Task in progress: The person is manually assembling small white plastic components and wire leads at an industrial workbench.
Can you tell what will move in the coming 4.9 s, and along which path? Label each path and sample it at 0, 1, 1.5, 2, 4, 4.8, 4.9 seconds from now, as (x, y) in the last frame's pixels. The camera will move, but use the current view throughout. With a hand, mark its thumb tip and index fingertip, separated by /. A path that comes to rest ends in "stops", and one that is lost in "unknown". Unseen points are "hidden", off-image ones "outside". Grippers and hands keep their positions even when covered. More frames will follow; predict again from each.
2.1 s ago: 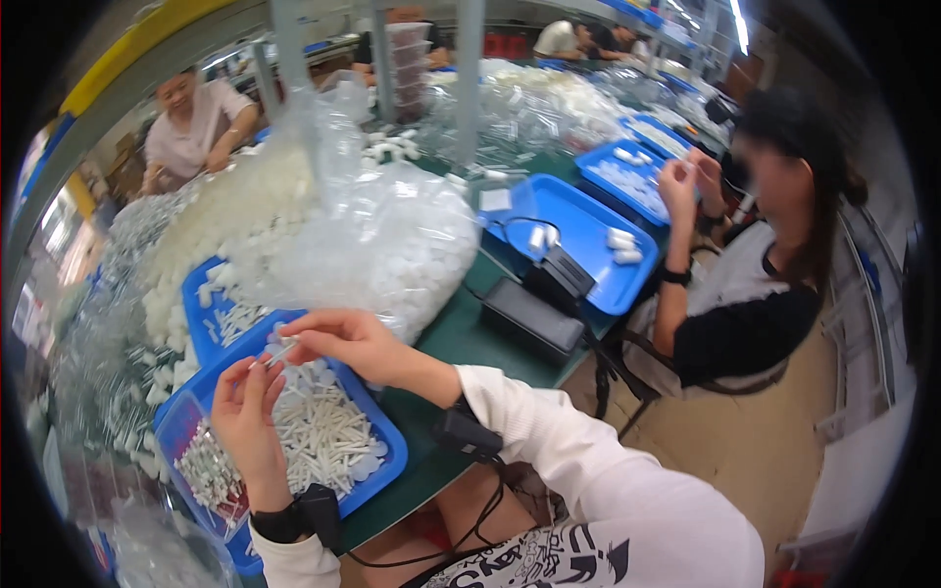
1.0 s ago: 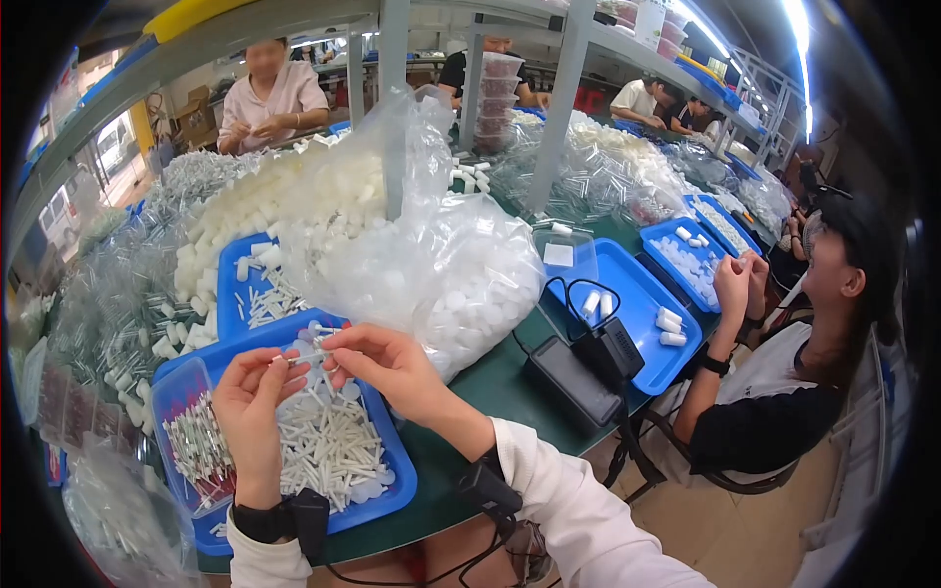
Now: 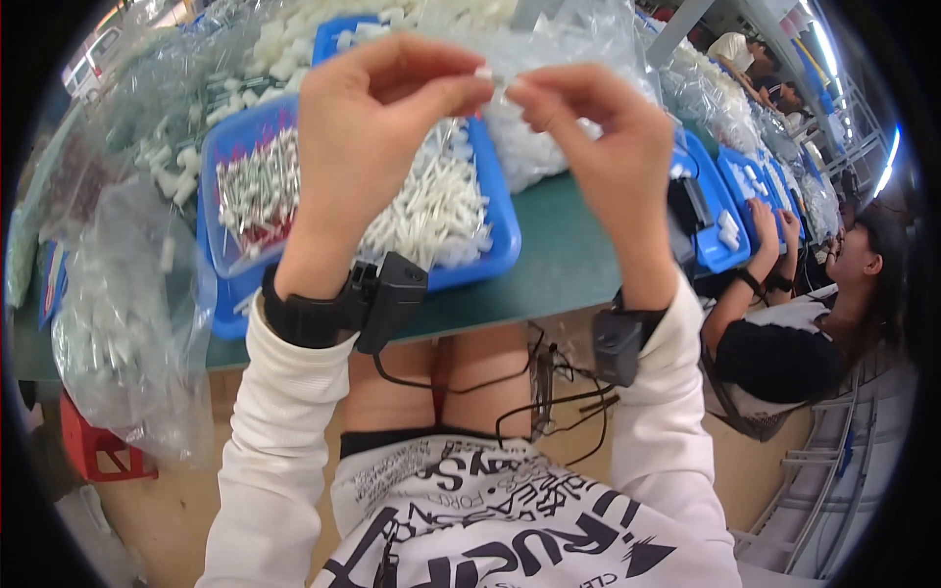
wire lead with white plastic end: (498, 79) (473, 146) (456, 137) (446, 152) hidden hidden hidden
left hand: (468, 85)/(473, 74) (458, 153)/(463, 145) (439, 142)/(441, 139) (436, 160)/(439, 150) outside (777, 385)/(810, 362) (723, 387)/(768, 355)
right hand: (521, 95)/(527, 84) (491, 154)/(485, 146) (471, 138)/(464, 135) (459, 155)/(455, 142) (444, 154)/(439, 135) (449, 145)/(442, 130) (455, 145)/(448, 129)

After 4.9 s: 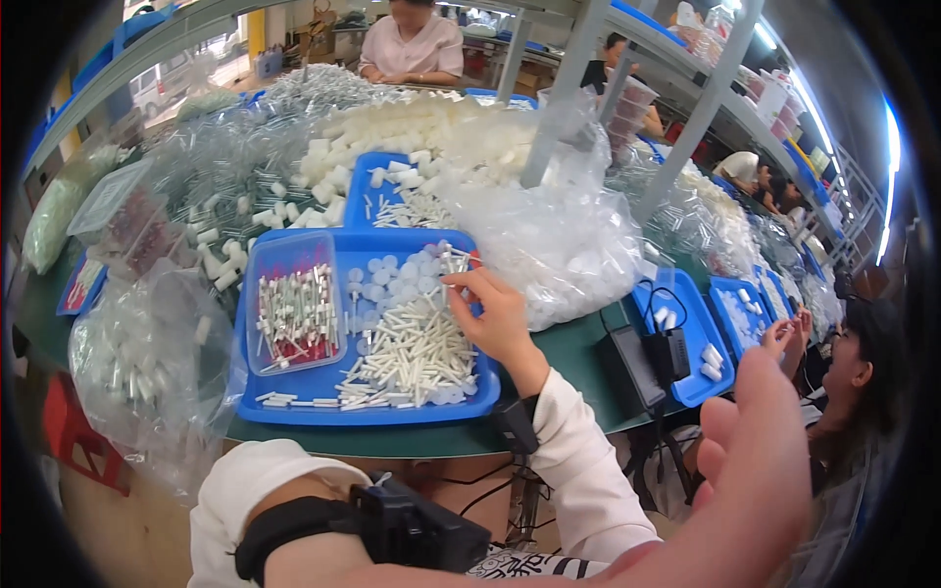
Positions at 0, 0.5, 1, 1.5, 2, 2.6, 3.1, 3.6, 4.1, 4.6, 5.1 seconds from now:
wire lead with white plastic end: hidden hidden hidden hidden (376, 235) (431, 257) (446, 275) (433, 285) (427, 308) (424, 318) (432, 278)
left hand: (590, 516)/(623, 496) (570, 495)/(610, 459) (294, 308)/(292, 290) (272, 288)/(269, 267) (362, 219)/(359, 222) (423, 262)/(428, 258) (426, 281)/(442, 273) (417, 288)/(424, 286) (417, 316)/(418, 317) (419, 321)/(422, 326) (424, 284)/(426, 291)
right hand: (448, 296)/(443, 282) (438, 298)/(432, 286) (442, 320)/(437, 316) (431, 342)/(426, 335) (423, 348)/(424, 339) (420, 359)/(417, 347) (447, 308)/(453, 316) (457, 281)/(449, 276) (445, 320)/(434, 300) (437, 324)/(430, 309) (447, 287)/(443, 275)

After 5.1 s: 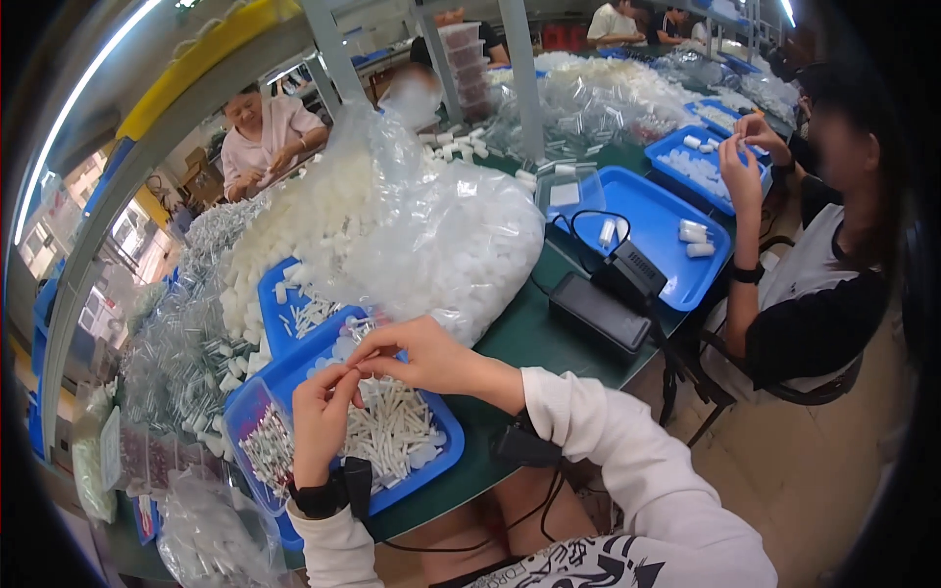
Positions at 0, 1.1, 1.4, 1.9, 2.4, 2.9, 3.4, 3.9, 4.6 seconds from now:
wire lead with white plastic end: (354, 369) (345, 355) (346, 357) (348, 361) (347, 369) (346, 372) (346, 369) (352, 367) (332, 374)
left hand: (355, 377)/(364, 378) (335, 366)/(329, 354) (334, 364)/(327, 355) (336, 367)/(329, 362) (339, 373)/(330, 370) (341, 378)/(331, 372) (338, 377)/(329, 372) (341, 379)/(333, 374) (317, 388)/(310, 383)
right hand: (366, 373)/(359, 363) (363, 351)/(354, 342) (367, 355)/(358, 347) (365, 363)/(357, 354) (364, 368)/(357, 361) (359, 368)/(352, 363) (363, 365)/(357, 359) (362, 369)/(359, 363) (351, 380)/(343, 373)

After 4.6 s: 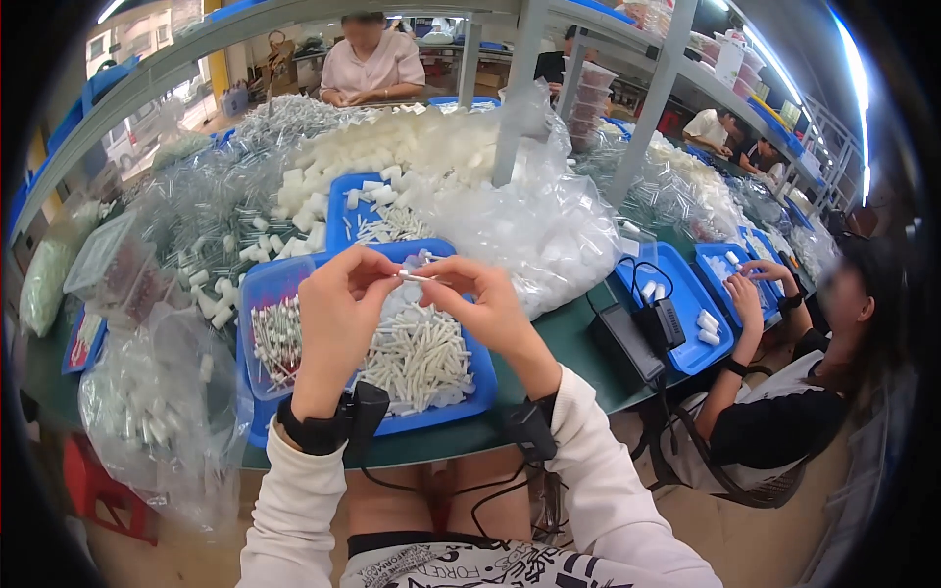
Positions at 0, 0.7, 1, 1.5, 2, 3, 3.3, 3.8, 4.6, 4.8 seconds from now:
wire lead with white plastic end: (410, 275) (429, 298) (448, 264) (456, 254) (433, 259) hidden hidden hidden hidden hidden
wire lead with white plastic end: hidden hidden hidden hidden hidden (358, 242) (407, 255) (416, 265) (410, 264) (430, 274)
thin white sleeve tube: hidden hidden hidden hidden hidden hidden (429, 249) (448, 258) hidden hidden
left hand: (392, 279)/(387, 273) (312, 336)/(278, 289) (220, 350)/(213, 335) (279, 339)/(268, 334) (264, 310)/(257, 306) (345, 252)/(368, 242) (394, 268)/(405, 270) (398, 276)/(400, 273) (402, 287)/(399, 266) (410, 288)/(411, 275)
right hand: (424, 288)/(415, 279) (431, 302)/(435, 299) (453, 270)/(459, 271) (462, 258)/(465, 257) (436, 263)/(449, 257) (424, 329)/(421, 321) (443, 259)/(431, 252) (445, 263)/(436, 253) (433, 271)/(429, 260) (447, 281)/(441, 275)

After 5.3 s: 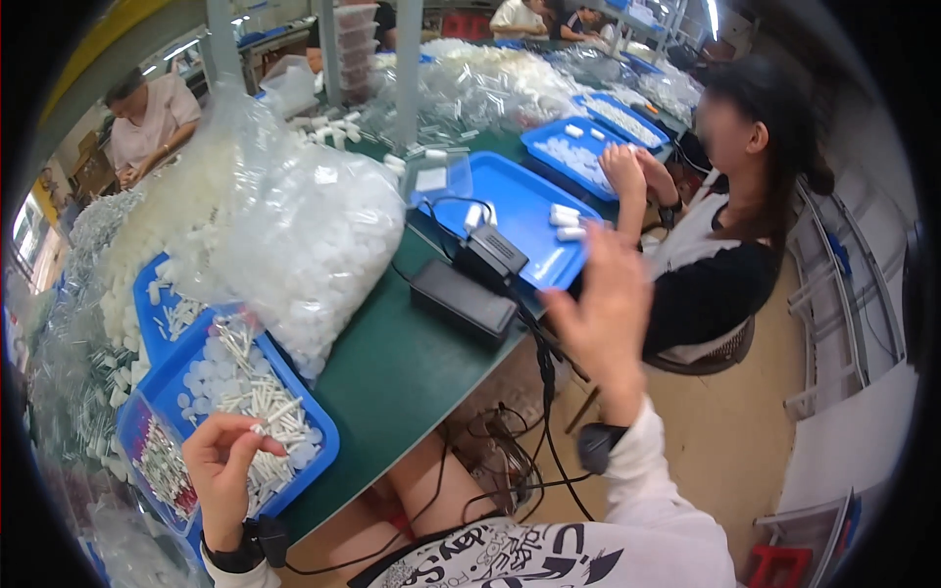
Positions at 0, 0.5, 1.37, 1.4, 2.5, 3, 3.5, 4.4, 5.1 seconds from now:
wire lead with white plastic end: (269, 423) (251, 387) (297, 352) (292, 354) (273, 358) (271, 365) (285, 388) (295, 388) (300, 381)
left hand: (249, 427)/(251, 420) (238, 398)/(246, 395) (282, 359)/(287, 355) (275, 362)/(280, 358) (261, 375)/(260, 370) (258, 379)/(257, 371) (278, 399)/(276, 394) (301, 392)/(280, 380) (301, 388)/(289, 387)
right hand: (547, 293)/(591, 231) (633, 322)/(641, 318) (315, 354)/(322, 340) (309, 359)/(316, 345) (290, 350)/(289, 341) (289, 349)/(279, 341) (301, 372)/(292, 368) (307, 378)/(304, 380) (308, 371)/(303, 374)

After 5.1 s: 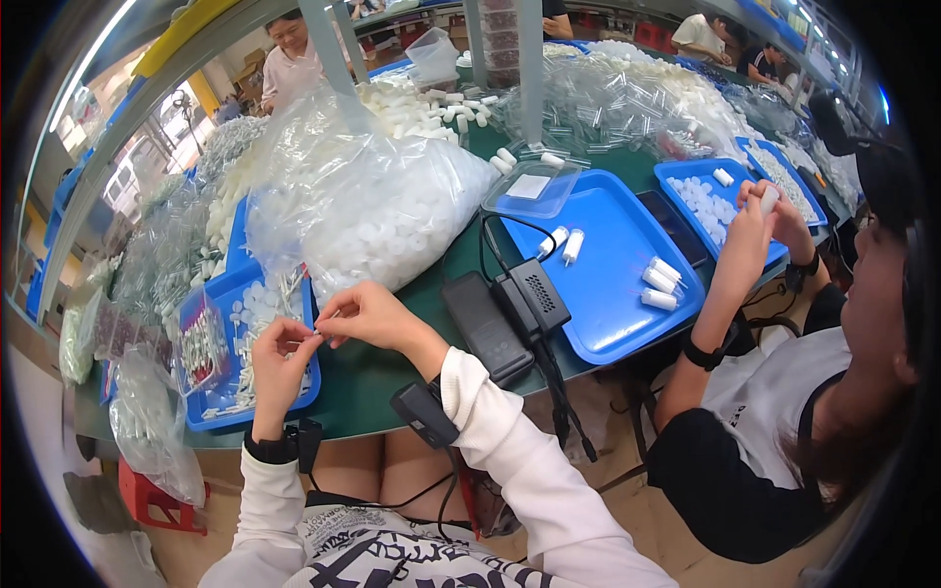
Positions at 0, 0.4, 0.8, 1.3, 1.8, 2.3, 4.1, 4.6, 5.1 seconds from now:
wire lead with white plastic end: (316, 332) (305, 327) (321, 354) (317, 369) (309, 374) (313, 372) (314, 366) (310, 357) (296, 272)
left hand: (317, 338)/(308, 333) (304, 336)/(301, 324) (320, 360)/(315, 354) (316, 372)/(309, 364) (309, 378)/(301, 376) (316, 377)/(304, 360) unknown
right hand: (322, 328)/(321, 328) (316, 323)/(314, 315) (329, 342)/(326, 339) (329, 370)/(329, 367) (312, 373)/(312, 372) (323, 376)/(327, 372) (315, 372)/(320, 366) (309, 363)/(313, 357) (295, 280)/(303, 276)

